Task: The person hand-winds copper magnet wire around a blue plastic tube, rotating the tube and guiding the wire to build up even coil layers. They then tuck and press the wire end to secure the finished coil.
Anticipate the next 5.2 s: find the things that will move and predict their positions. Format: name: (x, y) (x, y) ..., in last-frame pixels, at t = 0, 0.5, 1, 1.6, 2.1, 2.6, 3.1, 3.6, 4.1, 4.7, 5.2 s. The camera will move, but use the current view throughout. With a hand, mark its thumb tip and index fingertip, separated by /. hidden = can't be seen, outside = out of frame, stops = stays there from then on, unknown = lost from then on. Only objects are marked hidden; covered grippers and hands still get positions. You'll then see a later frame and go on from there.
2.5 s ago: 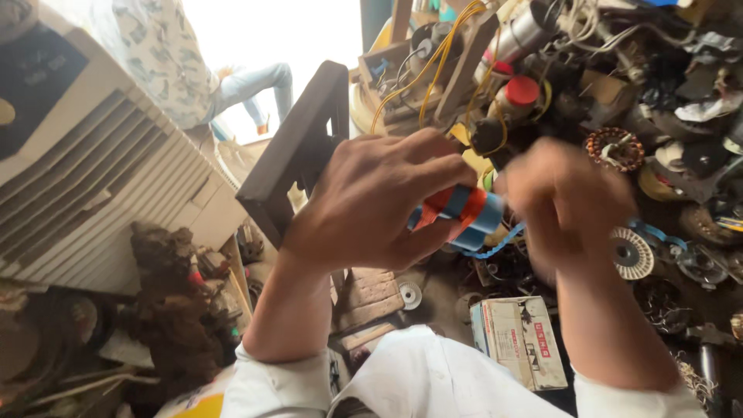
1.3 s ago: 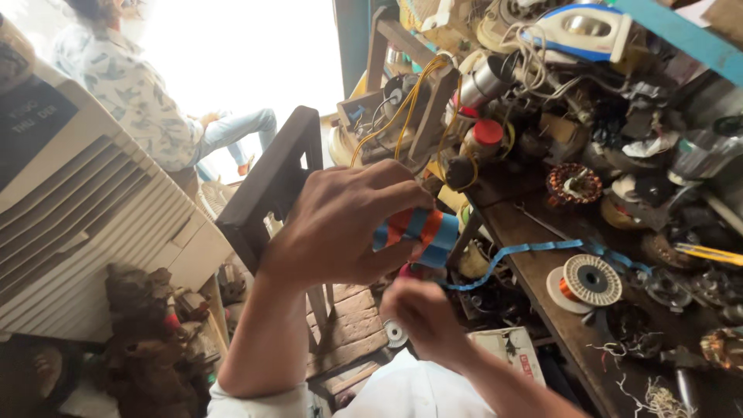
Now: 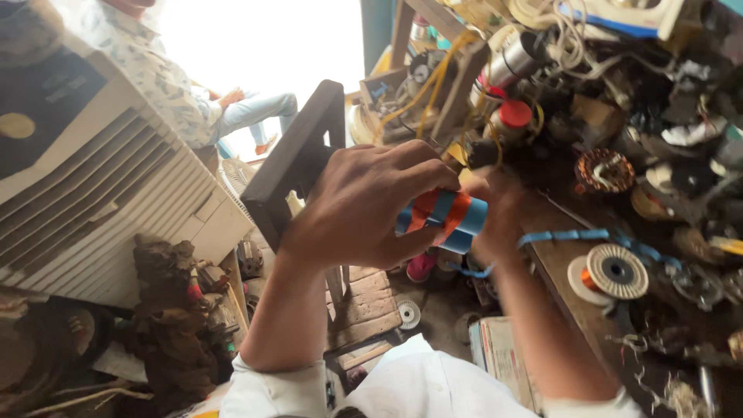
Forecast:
blue plastic tube former with copper wire coils: (445, 217) (467, 210) (463, 218) (474, 219) (460, 207) (458, 205) (445, 203) (472, 242) (449, 239) (449, 198) (445, 211)
left hand: (435, 225)/(451, 187) (458, 218)/(470, 180) (456, 227)/(468, 187) (462, 230)/(474, 188) (453, 216)/(483, 179) (444, 218)/(474, 172) (444, 200)/(461, 167) (464, 244)/(476, 207) (443, 247)/(455, 212) (432, 215)/(449, 167) (435, 216)/(445, 179)
right hand: (456, 188)/(452, 196) (454, 198)/(453, 202) (463, 196)/(460, 193) (444, 316)/(453, 316) (404, 335)/(417, 333) (401, 348)/(416, 349) (423, 349)/(441, 346) (425, 383)/(448, 375) (405, 410)/(431, 394) (421, 257)/(421, 267) (424, 254)/(426, 270)

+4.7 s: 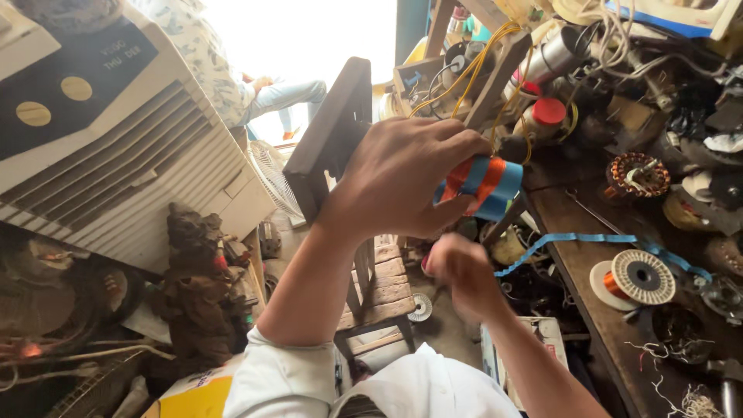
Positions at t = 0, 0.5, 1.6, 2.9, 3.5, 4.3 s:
blue plastic tube former with copper wire coils: (481, 185) (476, 195) (498, 222) (532, 225) (564, 224) (495, 216)
left hand: (462, 200)/(483, 153) (466, 200)/(479, 164) (475, 227)/(499, 190) (525, 228)/(529, 191) (528, 233)/(559, 206) (477, 223)/(497, 187)
right hand: (444, 245)/(442, 255) (447, 241)/(447, 258) (541, 245)/(540, 258) (584, 321)/(566, 333) (572, 203)/(563, 214) (536, 217)/(531, 226)

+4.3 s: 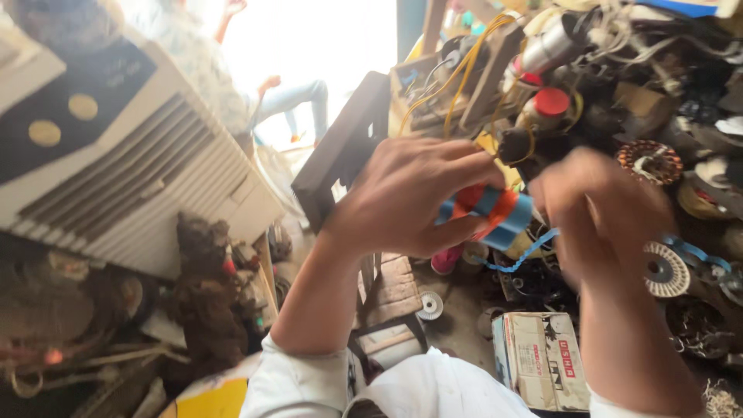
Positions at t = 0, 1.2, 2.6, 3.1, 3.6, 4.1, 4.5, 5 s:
blue plastic tube former with copper wire coils: (488, 212) (481, 210) (492, 221) (482, 228) (482, 221) stops
left hand: (471, 221)/(488, 183) (466, 215)/(487, 187) (474, 224)/(497, 193) (472, 233)/(492, 199) (469, 222)/(490, 193) (469, 229)/(495, 195) (470, 232)/(495, 197) (470, 229)/(492, 184)
right hand: (535, 211)/(531, 220) (480, 275)/(478, 265) (517, 286)/(521, 279) (535, 249)/(527, 253) (542, 199)/(532, 211) (538, 188)/(536, 194) (527, 214)/(525, 226) (521, 201)/(522, 202)

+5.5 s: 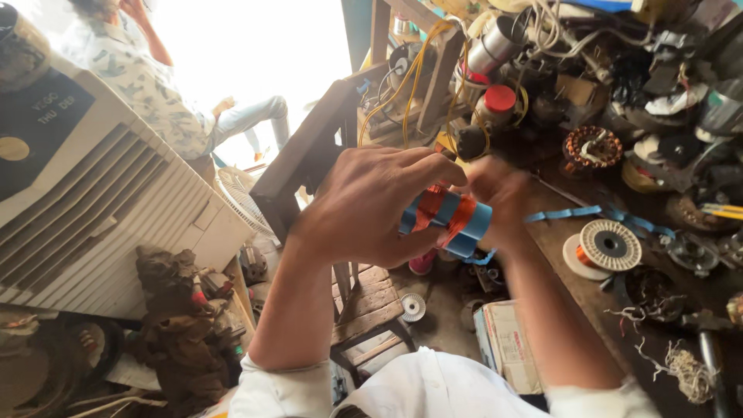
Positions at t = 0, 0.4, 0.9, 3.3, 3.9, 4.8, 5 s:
left hand: (436, 228)/(452, 182) (426, 232)/(445, 182) (422, 223)/(437, 177) (439, 228)/(451, 191) (426, 225)/(443, 188) (417, 214)/(434, 178) (418, 230)/(438, 190)
right hand: (457, 195)/(457, 188) (470, 191)/(468, 192) (435, 193)/(434, 185) (426, 226)/(427, 208) (436, 318)/(436, 306) (410, 295)/(417, 299) (481, 188)/(480, 192)

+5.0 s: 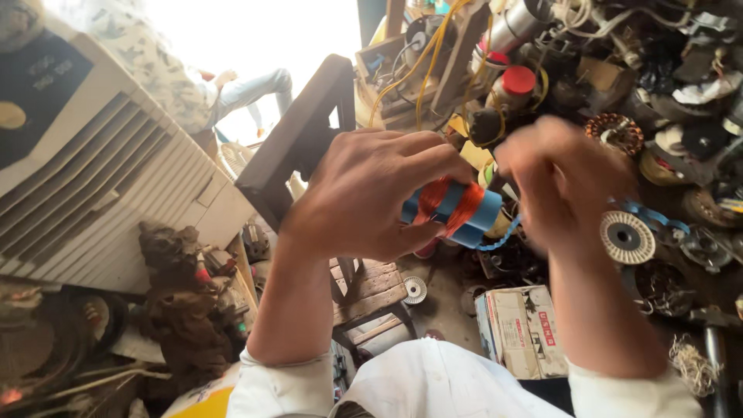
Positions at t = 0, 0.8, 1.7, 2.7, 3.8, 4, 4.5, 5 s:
blue plastic tube former with copper wire coils: (454, 209) (467, 196) (461, 193) (454, 189) (461, 193) (465, 185) (462, 192) (459, 198)
left hand: (433, 218)/(458, 178) (452, 193)/(471, 163) (446, 203)/(464, 158) (444, 192)/(460, 154) (444, 201)/(462, 161) (451, 194)/(467, 154) (446, 201)/(463, 162) (438, 209)/(456, 165)
right hand: (498, 175)/(496, 179) (463, 277)/(465, 282) (465, 327)/(473, 324) (511, 222)/(508, 231) (461, 175)/(469, 155) (465, 242)/(466, 253) (493, 258)/(489, 252) (539, 216)/(545, 231)

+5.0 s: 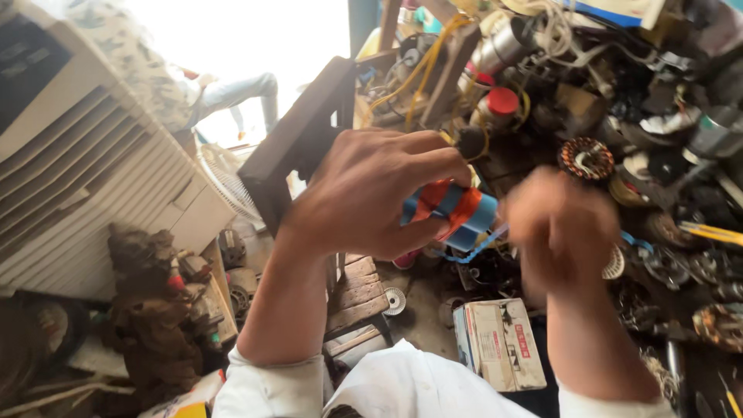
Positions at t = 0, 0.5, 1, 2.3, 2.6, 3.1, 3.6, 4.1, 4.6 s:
blue plastic tube former with copper wire coils: (452, 212) (453, 212) (452, 211) (459, 215) (456, 205) (465, 206) (465, 214) (457, 221) (458, 218)
left hand: (431, 222)/(450, 180) (437, 221)/(457, 181) (437, 219)/(458, 182) (455, 215)/(460, 186) (448, 205)/(457, 177) (456, 202)/(467, 172) (453, 208)/(465, 182) (446, 228)/(463, 192) (438, 225)/(456, 190)
right hand: (524, 233)/(529, 247) (504, 188)/(499, 197) (449, 188)/(465, 173) (526, 202)/(517, 216) (415, 291)/(413, 274) (439, 302)/(443, 307) (457, 337)/(464, 339) (485, 302)/(491, 296) (506, 261)/(504, 271)

